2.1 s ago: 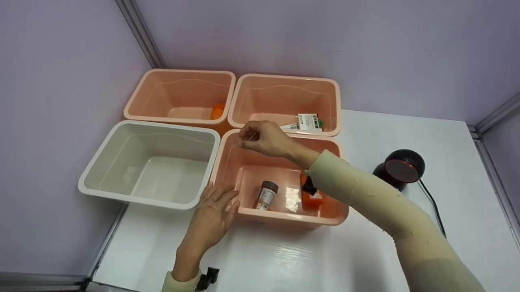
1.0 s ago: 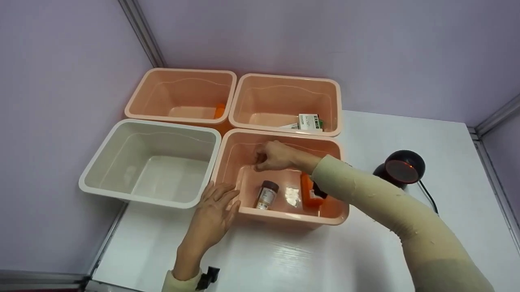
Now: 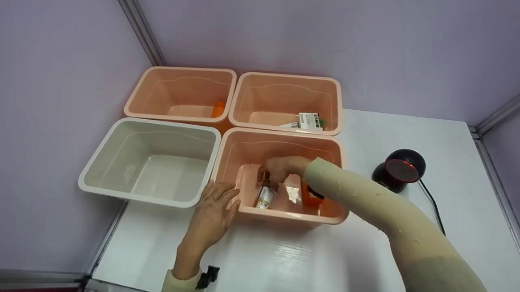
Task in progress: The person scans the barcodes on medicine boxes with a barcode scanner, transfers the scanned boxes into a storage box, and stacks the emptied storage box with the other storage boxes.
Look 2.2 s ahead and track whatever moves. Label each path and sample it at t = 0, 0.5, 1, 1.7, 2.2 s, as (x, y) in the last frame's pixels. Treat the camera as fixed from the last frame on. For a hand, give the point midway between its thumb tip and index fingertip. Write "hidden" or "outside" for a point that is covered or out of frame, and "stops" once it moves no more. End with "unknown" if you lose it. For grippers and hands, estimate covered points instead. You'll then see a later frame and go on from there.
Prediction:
white and yellow medicine bottle with gray cap: (266, 195) (265, 195) (266, 196) (260, 177) hidden
right hand: (267, 184) (269, 186) (272, 186) (269, 167) unknown

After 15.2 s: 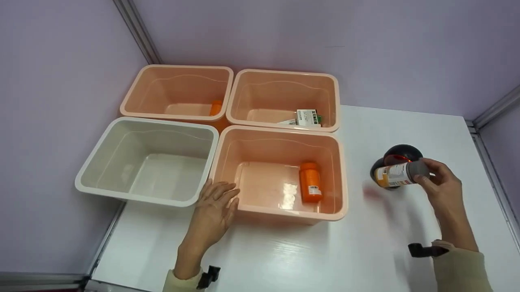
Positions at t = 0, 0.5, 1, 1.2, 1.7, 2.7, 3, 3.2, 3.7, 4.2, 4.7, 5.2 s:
white and yellow medicine bottle with gray cap: (401, 174) (400, 171) (400, 171) (402, 171) (399, 169) (397, 166) (394, 160) (392, 155) (384, 145) (370, 132) (349, 123) (327, 112)
right hand: (415, 166) (414, 165) (413, 164) (414, 165) (412, 165) (410, 161) (409, 154) (409, 147) (402, 136) (389, 125) (369, 114) (346, 104)

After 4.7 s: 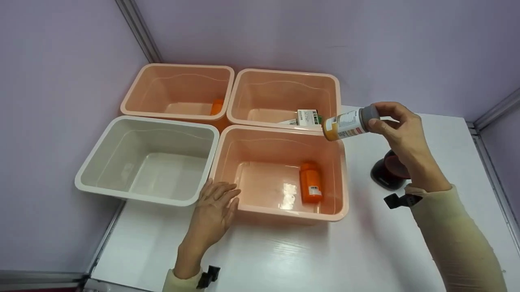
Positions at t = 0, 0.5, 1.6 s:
white and yellow medicine bottle with gray cap: (350, 123) (328, 113) hidden
right hand: (370, 114) (347, 104) unknown

